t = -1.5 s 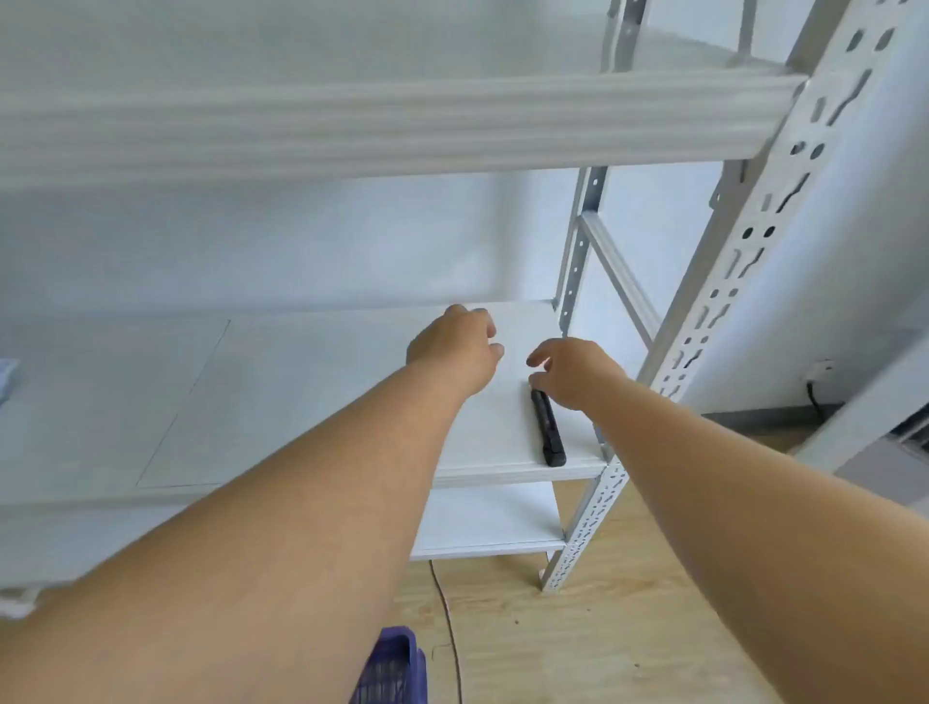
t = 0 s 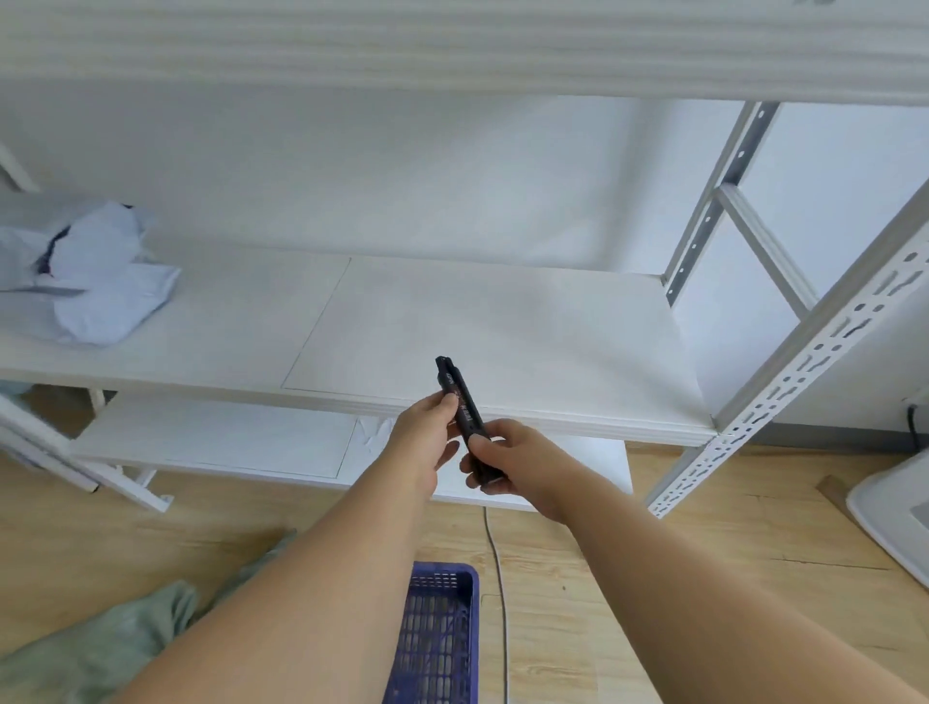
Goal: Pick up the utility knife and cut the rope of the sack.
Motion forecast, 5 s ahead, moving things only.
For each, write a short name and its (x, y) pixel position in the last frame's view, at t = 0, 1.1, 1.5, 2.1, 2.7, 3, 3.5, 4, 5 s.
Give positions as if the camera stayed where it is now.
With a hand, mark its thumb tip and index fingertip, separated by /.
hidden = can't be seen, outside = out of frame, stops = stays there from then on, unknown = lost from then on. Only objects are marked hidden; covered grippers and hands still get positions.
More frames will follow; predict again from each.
black utility knife: (467, 418) outside outside outside (218, 660) (217, 652) (139, 693) (137, 703) outside
green woven sack: (123, 646) (123, 646) (123, 646) (123, 646) outside outside outside outside outside
white zip tie: hidden hidden hidden outside hidden hidden hidden (104, 702) outside
left hand: (451, 400)/(469, 397) outside outside outside (194, 685)/(199, 663) (199, 675)/(199, 664) (152, 698)/(140, 694) (118, 691)/(110, 701) (148, 703)/(150, 698)
right hand: (471, 440)/(467, 440) outside outside outside (200, 680)/(213, 664) (199, 664)/(227, 635) (140, 695)/(148, 684) (127, 694)/(143, 684) outside

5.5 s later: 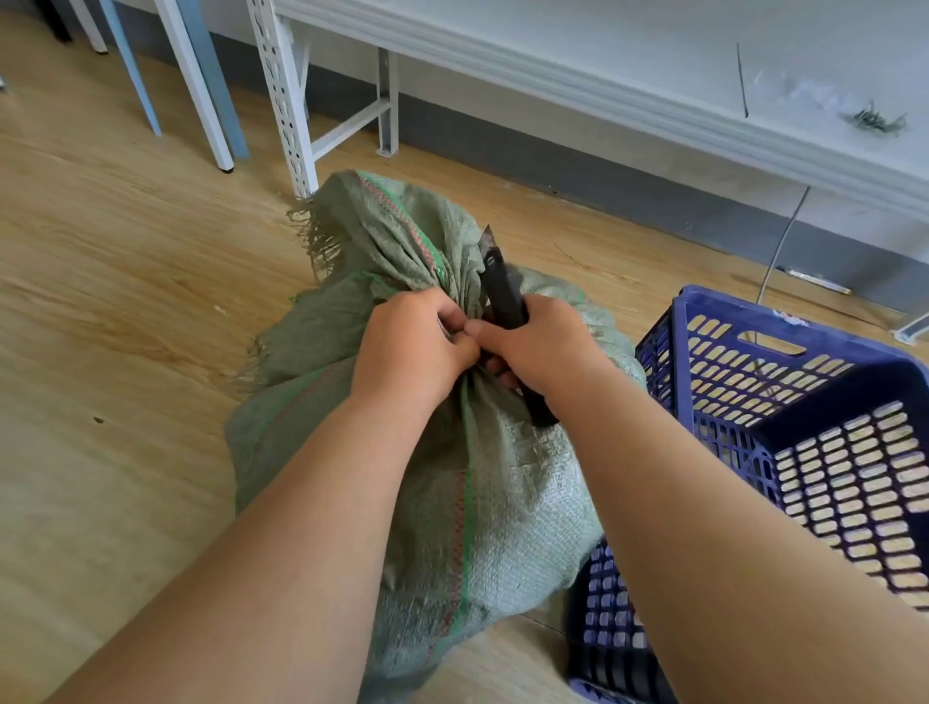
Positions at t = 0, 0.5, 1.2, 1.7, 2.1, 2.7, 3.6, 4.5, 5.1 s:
black utility knife: (515, 328) (538, 314) (540, 315) (551, 316) (530, 296) (525, 309) (590, 315) (665, 448) (654, 443)
green woven sack: (450, 443) (448, 437) (459, 442) (456, 438) (445, 446) (446, 441) (476, 460) (497, 462) (492, 463)
white zip tie: hidden hidden hidden hidden hidden hidden (521, 333) (573, 316) (566, 322)
left hand: (473, 331)/(468, 327) (494, 270)/(513, 271) (451, 317)/(451, 309) (484, 327)/(482, 329) (469, 286)/(461, 287) (473, 294)/(475, 307) (534, 326)/(535, 324) (578, 312)/(583, 314) (575, 318)/(580, 316)
right hand: (467, 326)/(486, 328) (482, 319)/(510, 312) (473, 333)/(512, 318) (490, 303)/(514, 315) (476, 300)/(473, 288) (485, 314)/(484, 306) (542, 330)/(544, 328) (660, 373)/(608, 422) (639, 373)/(592, 417)

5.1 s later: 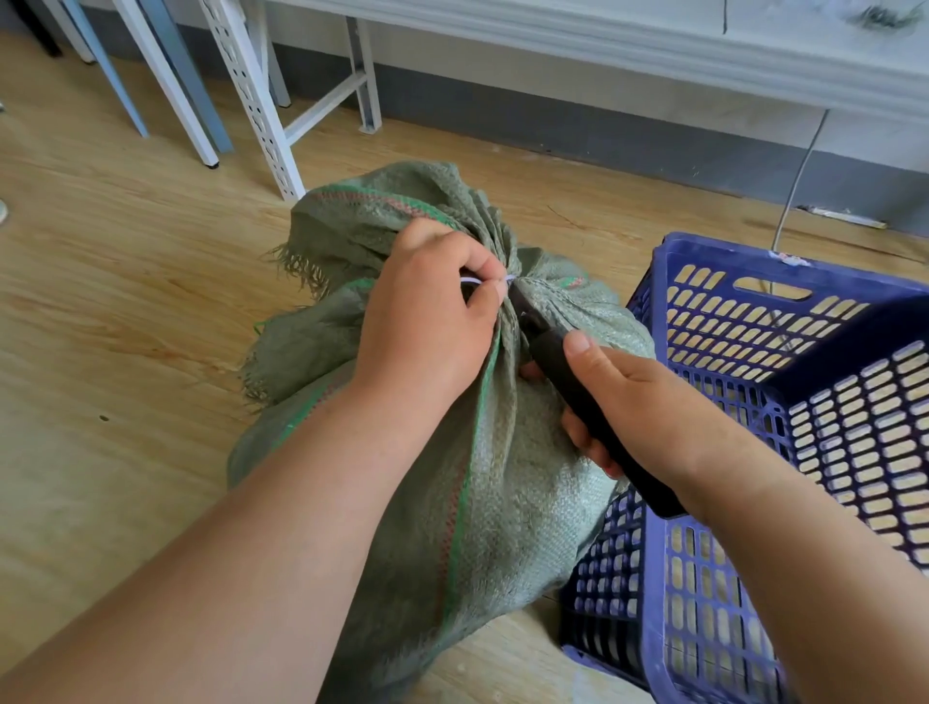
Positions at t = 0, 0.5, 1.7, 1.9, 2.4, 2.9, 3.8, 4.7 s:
black utility knife: (588, 402) (598, 398) (585, 390) (585, 391) (587, 393) (599, 399) (571, 353) (561, 350)
left hand: (498, 275)/(501, 273) (501, 273)/(502, 271) (506, 280)/(503, 264) (507, 294)/(504, 257) (507, 280)/(503, 274) (489, 267)/(495, 268) stops
right hand: (565, 329)/(526, 380) (573, 322)/(541, 384) (563, 311)/(546, 376) (564, 317)/(548, 383) (567, 316)/(569, 398) (560, 328)/(547, 375) (537, 337)/(529, 293) (527, 334)/(520, 292)

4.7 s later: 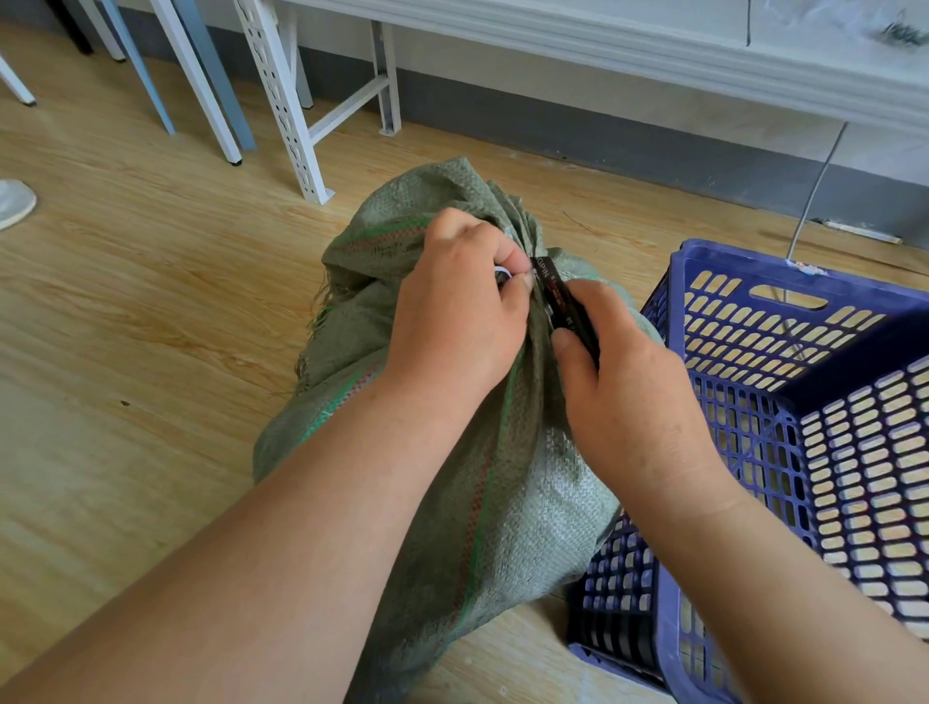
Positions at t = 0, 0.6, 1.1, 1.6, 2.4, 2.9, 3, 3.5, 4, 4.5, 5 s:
black utility knife: (588, 343) (607, 398) (610, 410) (604, 412) (614, 415) (604, 364) (607, 361) (614, 349) stops
white zip tie: (508, 271) (504, 270) (508, 266) (508, 266) (520, 282) (518, 277) (520, 276) (534, 283) stops
left hand: (524, 263)/(523, 265) (517, 263)/(522, 264) (517, 261)/(524, 261) (521, 261)/(523, 260) (539, 280)/(544, 279) (532, 274)/(538, 273) (532, 271)/(537, 272) (541, 279)/(548, 279) (535, 268)/(542, 267) (543, 275)/(548, 276) (544, 281)/(543, 272)
right hand: (556, 326)/(549, 286) (554, 329)/(581, 300) (567, 323)/(544, 326) (563, 324)/(540, 354) (547, 342)/(558, 343) (553, 334)/(582, 364) (556, 333)/(584, 360) (564, 328)/(594, 351) stops

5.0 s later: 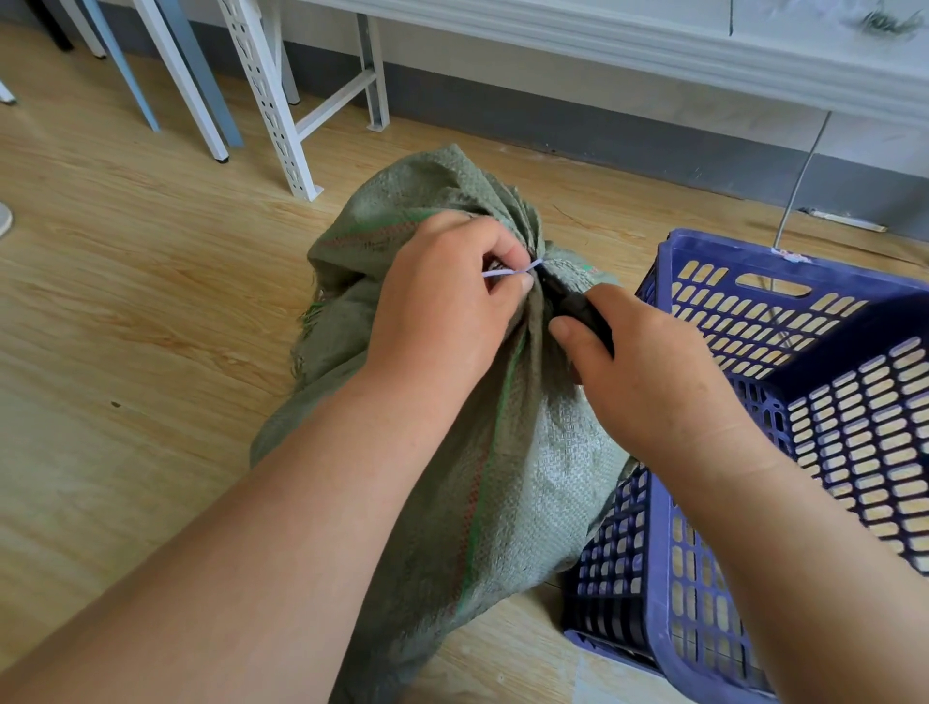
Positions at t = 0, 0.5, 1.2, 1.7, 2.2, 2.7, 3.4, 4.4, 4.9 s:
black utility knife: (604, 337) (621, 336) (596, 354) (596, 348) (596, 338) (594, 339) (630, 320) (603, 250) (732, 240)
white zip tie: (514, 270) (504, 272) (503, 270) (508, 273) (505, 266) (502, 262) (508, 257) (513, 147) (640, 128)
left hand: (530, 271)/(528, 262) (509, 272)/(514, 264) (516, 268)/(520, 263) (519, 272)/(523, 269) (514, 265)/(519, 263) (513, 259)/(515, 255) (525, 255)/(529, 252) (508, 119)/(518, 119) (643, 99)/(645, 91)
right hand: (551, 315)/(578, 339) (566, 319)/(590, 350) (544, 330)/(566, 365) (545, 322)/(575, 355) (544, 316)/(572, 341) (544, 317)/(572, 345) (571, 277)/(586, 296) (537, 205)/(544, 202) (661, 210)/(660, 220)

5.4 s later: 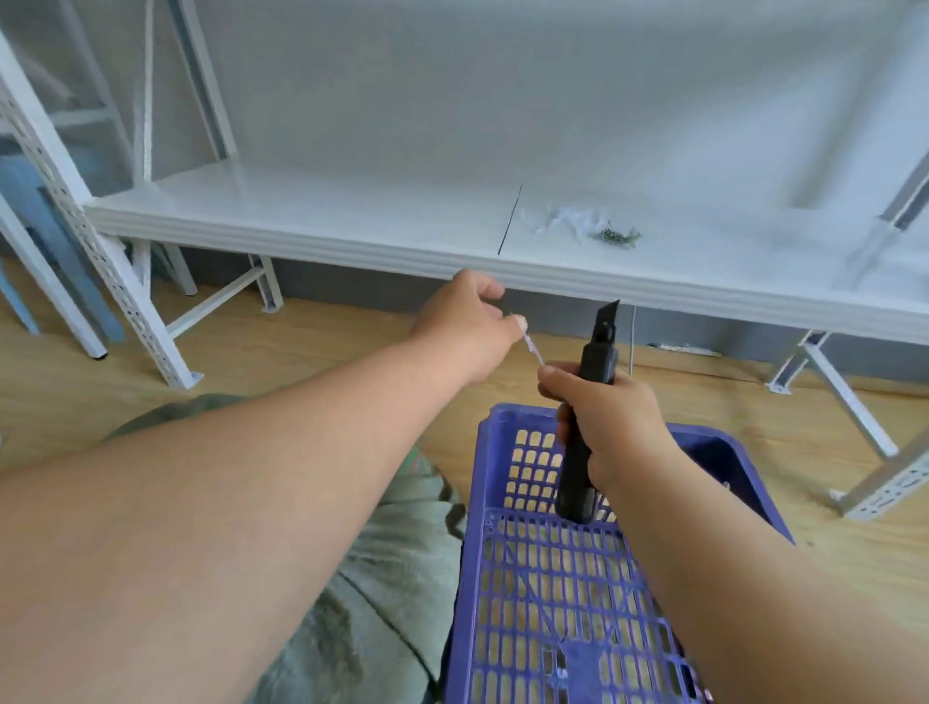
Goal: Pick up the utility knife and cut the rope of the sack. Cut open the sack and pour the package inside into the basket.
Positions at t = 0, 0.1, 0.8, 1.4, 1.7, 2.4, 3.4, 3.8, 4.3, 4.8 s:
black utility knife: (589, 414) (588, 385) (509, 381) (412, 443) (358, 488) (358, 482) (660, 564) (635, 480) (569, 527) (551, 458)
green woven sack: (363, 581) (363, 581) (363, 581) (363, 581) (363, 581) (356, 587) (391, 509) (356, 537) (337, 544) (366, 516)
white zip tie: (531, 345) (533, 314) hidden hidden hidden hidden hidden hidden hidden hidden
left hand: (526, 316)/(504, 289) (540, 310)/(521, 280) (499, 352)/(477, 334) (304, 483)/(318, 456) (176, 487)/(200, 469) (257, 423)/(243, 386) (409, 598)/(423, 491) (464, 696)/(542, 640) outside/(448, 655) outside
right hand: (543, 373)/(546, 373) (547, 349)/(553, 350) (523, 326)/(500, 341) (411, 420)/(383, 440) (343, 498)/(332, 478) (284, 474)/(335, 480) (603, 524)/(617, 530) (590, 483)/(602, 472) (534, 551)/(560, 527) (516, 483)/(541, 456)

